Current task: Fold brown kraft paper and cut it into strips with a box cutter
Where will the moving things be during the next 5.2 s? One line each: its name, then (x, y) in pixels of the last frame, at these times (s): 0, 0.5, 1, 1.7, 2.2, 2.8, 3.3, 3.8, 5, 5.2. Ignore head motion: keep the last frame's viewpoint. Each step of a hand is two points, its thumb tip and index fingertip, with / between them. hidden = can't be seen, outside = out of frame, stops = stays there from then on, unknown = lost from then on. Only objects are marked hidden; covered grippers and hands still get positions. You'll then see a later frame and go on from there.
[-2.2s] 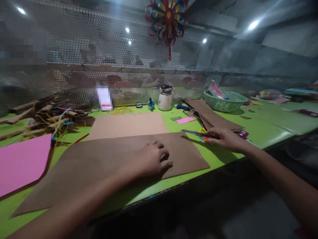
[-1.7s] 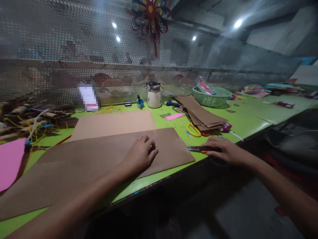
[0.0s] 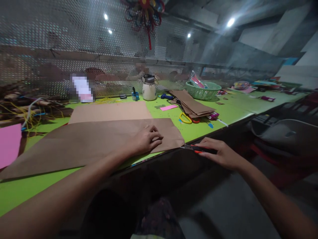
red and black box cutter: (197, 149) (192, 150) (185, 153) (191, 151) (190, 152) (188, 155) (176, 157) (160, 163) (152, 171) (150, 171)
folded brown kraft paper: (108, 139) (106, 141) (105, 142) (111, 149) (112, 145) (111, 146) (110, 148) (112, 149) (115, 156) (114, 155)
left hand: (162, 141)/(163, 139) (161, 142)/(163, 140) (161, 142)/(163, 140) (170, 137)/(168, 140) (141, 149)/(146, 147) (142, 149)/(147, 147) (142, 150)/(147, 148) (142, 151)/(146, 149) (96, 171)/(107, 165) (96, 171)/(110, 162)
right hand: (201, 154)/(193, 147) (194, 155)/(186, 148) (187, 157)/(180, 151) (194, 156)/(187, 150) (193, 156)/(186, 150) (192, 160)/(184, 152) (178, 162)/(172, 156) (163, 169)/(157, 162) (153, 178)/(149, 169) (152, 178)/(146, 170)

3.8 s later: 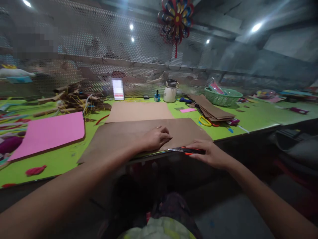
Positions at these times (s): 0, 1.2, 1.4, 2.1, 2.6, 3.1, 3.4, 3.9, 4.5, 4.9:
red and black box cutter: (187, 151) (181, 156) (179, 155) (179, 157) (177, 156) (170, 157) (170, 159) (166, 159) (153, 164) (142, 166)
folded brown kraft paper: (147, 135) (151, 140) (150, 139) (152, 140) (150, 140) (151, 140) (150, 140) (152, 140) stops
left hand: (170, 140)/(172, 140) (139, 148)/(145, 146) (138, 148)/(145, 145) (137, 145)/(142, 142) (145, 144)/(143, 142) stops
right hand: (190, 155)/(183, 150) (182, 160)/(177, 155) (181, 160)/(175, 154) (181, 161)/(175, 156) (179, 161)/(172, 155) (172, 162)/(165, 157) (171, 163)/(165, 158) (168, 165)/(163, 160) (156, 169)/(151, 165) (146, 173)/(140, 168)

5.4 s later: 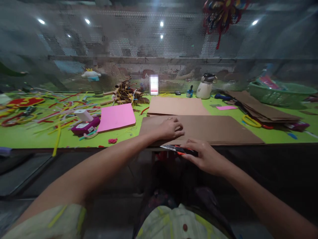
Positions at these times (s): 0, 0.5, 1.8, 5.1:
red and black box cutter: (180, 150) (180, 151) (152, 155) (209, 103)
folded brown kraft paper: (194, 130) (199, 130) (198, 132) (185, 134)
left hand: (183, 132)/(182, 130) (156, 139)/(160, 137) (155, 140)/(160, 138) (156, 125)/(156, 123)
right hand: (183, 155)/(177, 151) (184, 155)/(179, 152) (157, 160)/(153, 156) (255, 86)/(252, 91)

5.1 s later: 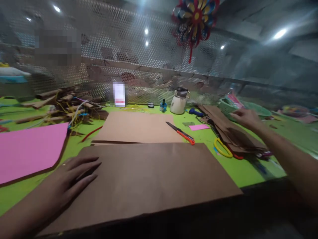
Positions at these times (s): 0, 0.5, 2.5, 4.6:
folded brown kraft paper: (144, 181) (143, 176) (116, 190) (137, 174)
left hand: (92, 176)/(99, 166) (101, 164)/(103, 157) (88, 211)/(98, 197) (45, 185)/(43, 183)
right hand: (226, 114)/(224, 118) (181, 157)/(175, 146) (145, 124)/(153, 121) unknown

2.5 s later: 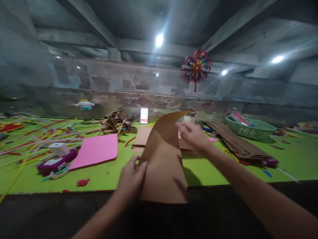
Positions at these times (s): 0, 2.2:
folded brown kraft paper: (163, 159) (164, 168)
left hand: (152, 167)/(152, 166) (117, 163)/(112, 165)

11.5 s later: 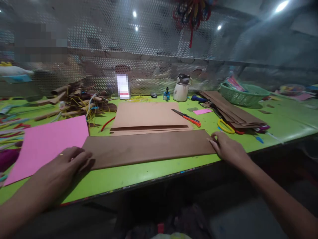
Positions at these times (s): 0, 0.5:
left hand: (88, 162)/(90, 165) (83, 172)/(94, 170)
right hand: (210, 140)/(212, 137) (205, 144)/(205, 145)

